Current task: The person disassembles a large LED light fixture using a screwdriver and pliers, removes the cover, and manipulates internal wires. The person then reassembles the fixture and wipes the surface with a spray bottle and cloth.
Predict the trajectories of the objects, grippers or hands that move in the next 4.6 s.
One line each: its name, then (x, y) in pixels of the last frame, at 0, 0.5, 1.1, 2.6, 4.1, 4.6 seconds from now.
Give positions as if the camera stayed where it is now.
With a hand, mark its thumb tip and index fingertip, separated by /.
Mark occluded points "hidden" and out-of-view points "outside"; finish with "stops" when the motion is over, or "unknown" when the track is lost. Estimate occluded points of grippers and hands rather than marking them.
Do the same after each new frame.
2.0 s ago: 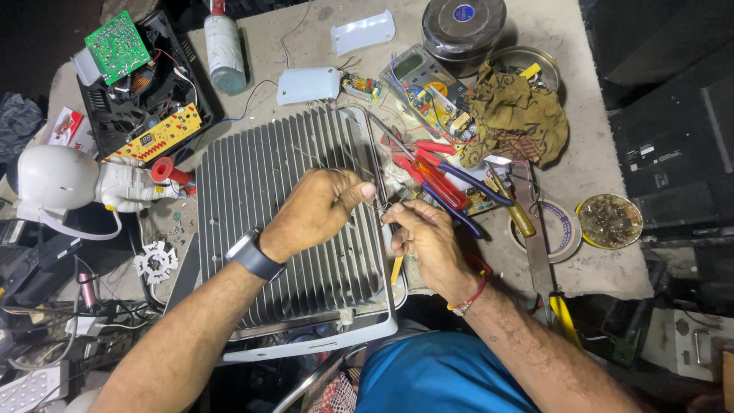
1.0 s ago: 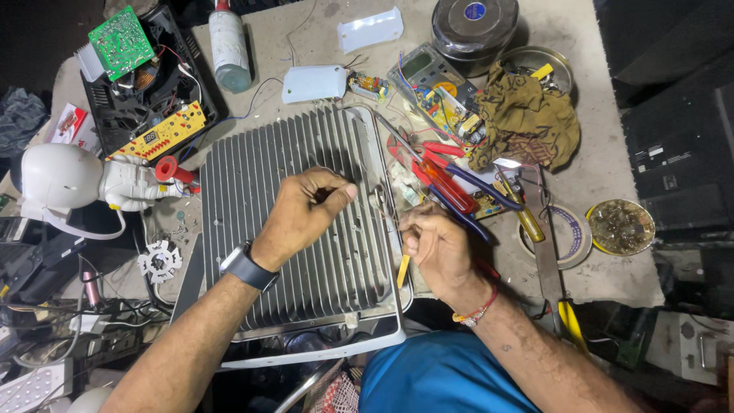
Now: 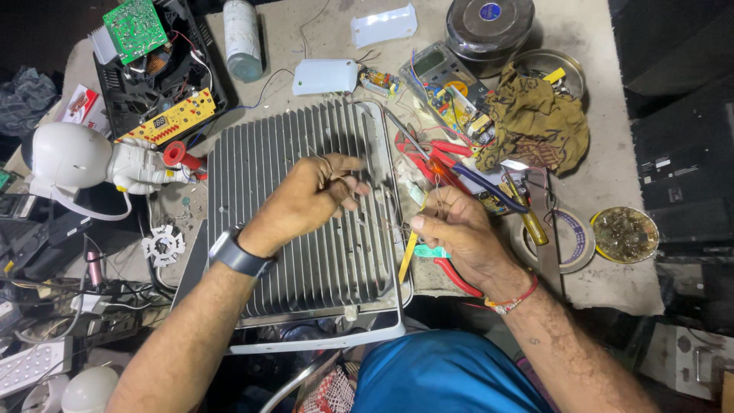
thin wire: (390, 209) (413, 218) (392, 234) (411, 251) (430, 195) (417, 180)
left hand: (345, 180)/(358, 170) (353, 198)/(351, 120) (360, 252)/(335, 250) (421, 335)/(414, 323) (375, 202)/(360, 216) (389, 183)/(396, 189)
right hand: (417, 222)/(423, 209) (425, 217)/(431, 207) (423, 226)/(422, 184) (385, 193)/(388, 174) (437, 199)/(435, 191) (441, 211)/(443, 206)

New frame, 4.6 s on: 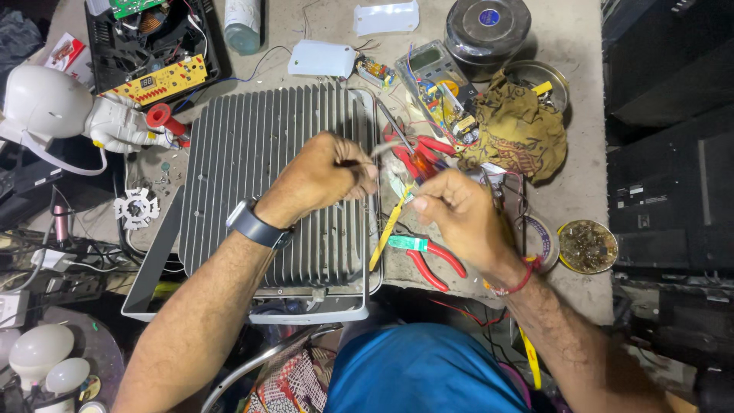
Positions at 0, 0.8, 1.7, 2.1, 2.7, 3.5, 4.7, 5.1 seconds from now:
thin wire: (396, 172) (378, 166) (377, 193) (373, 191) (358, 195) (455, 178) (400, 168) (331, 180)
left hand: (369, 171)/(375, 178) (345, 226)/(376, 148) (369, 204)/(387, 157) (371, 210)/(379, 141) (347, 223)/(334, 156) (369, 298)/(357, 269) (90, 362)/(93, 364) (322, 273)/(308, 229)
right hand: (416, 204)/(418, 200) (390, 158)/(392, 150) (367, 216)/(393, 181) (374, 226)/(380, 202) (421, 229)/(407, 235) (542, 173)/(534, 173) (427, 139)/(424, 142) (344, 148)/(345, 161)

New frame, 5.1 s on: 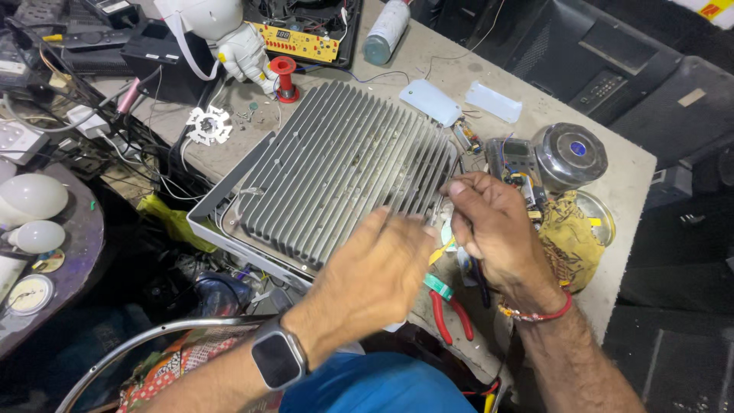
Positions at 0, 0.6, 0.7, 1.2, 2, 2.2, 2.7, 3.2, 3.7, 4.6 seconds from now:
thin wire: (442, 206) (455, 211) (449, 208) (457, 225) (358, 143) (340, 155) (307, 203) (330, 179) (336, 258) (403, 251)
left hand: (409, 276)/(419, 235) (431, 254)/(401, 259) (426, 249)/(394, 260) (433, 265)/(406, 288) (281, 111)/(304, 114) (233, 77)/(266, 79) (193, 45)/(229, 53) (197, 53)/(234, 73) (254, 168)/(287, 198) (310, 183)/(277, 126)
right hand: (455, 187)/(444, 197) (513, 160)/(493, 172) (507, 164)/(490, 172) (528, 148)/(489, 166) (439, 142)/(406, 158) (412, 181)/(392, 194) (375, 345)/(357, 320) (372, 230)/(369, 228) (407, 284)/(415, 276) (454, 276)/(448, 260)

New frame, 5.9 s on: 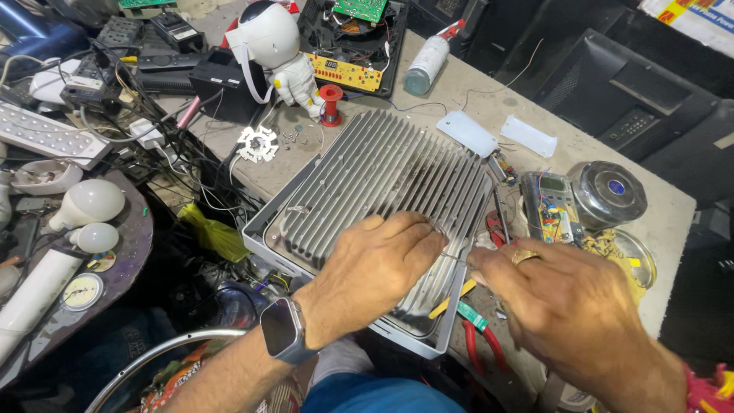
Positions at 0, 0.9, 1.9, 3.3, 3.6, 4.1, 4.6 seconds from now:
thin wire: (456, 257) (442, 291) (355, 318) hidden hidden hidden hidden
left hand: (423, 260)/(441, 234) (430, 306)/(445, 290) (343, 323)/(355, 311) (250, 284)/(249, 274) (343, 325)/(336, 299) (298, 296)/(267, 279) (316, 284)/(310, 268)
right hand: (510, 282)/(482, 259) (445, 357)/(437, 314) (407, 314)/(404, 301) (434, 357)/(448, 321) (400, 371)/(407, 345) (406, 364)/(422, 354) (404, 364)/(433, 355)

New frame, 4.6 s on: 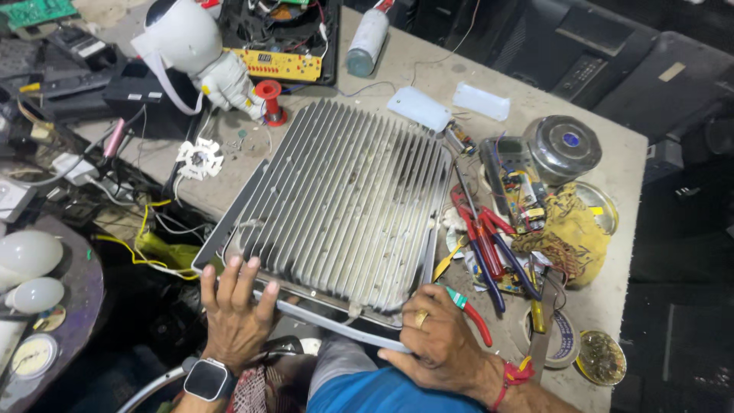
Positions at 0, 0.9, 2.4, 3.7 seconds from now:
grey LED floodlight: (344, 212) (341, 213) (280, 138) (328, 207)
left hand: (283, 295)/(270, 282) (274, 274)/(274, 258) (201, 209)/(166, 178) (262, 279)/(236, 263)
right hand: (384, 359)/(411, 344) (403, 356)/(435, 348) (410, 95)/(406, 115) (465, 149)/(469, 143)

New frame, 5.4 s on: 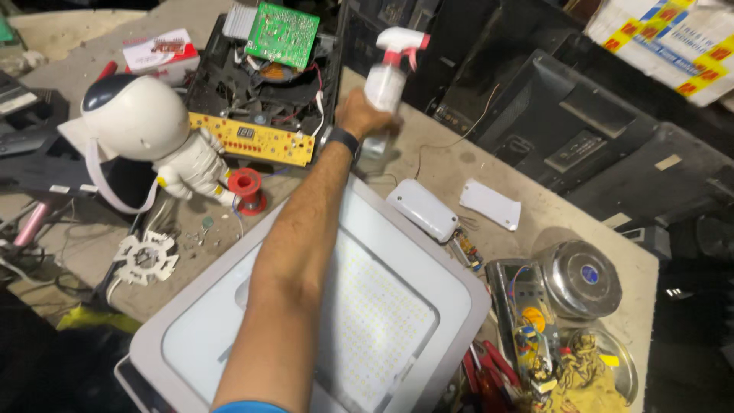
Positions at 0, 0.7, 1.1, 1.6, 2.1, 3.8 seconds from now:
spray bottle with red and white trigger: (383, 98) (169, 411) outside outside outside (357, 97)
small white cloth wad: hidden (461, 403) (411, 403) (440, 394) (432, 309) (315, 199)
left hand: (411, 123)/(376, 93) (194, 375)/(187, 264) (262, 403)/(253, 344) outside outside (400, 48)/(373, 18)

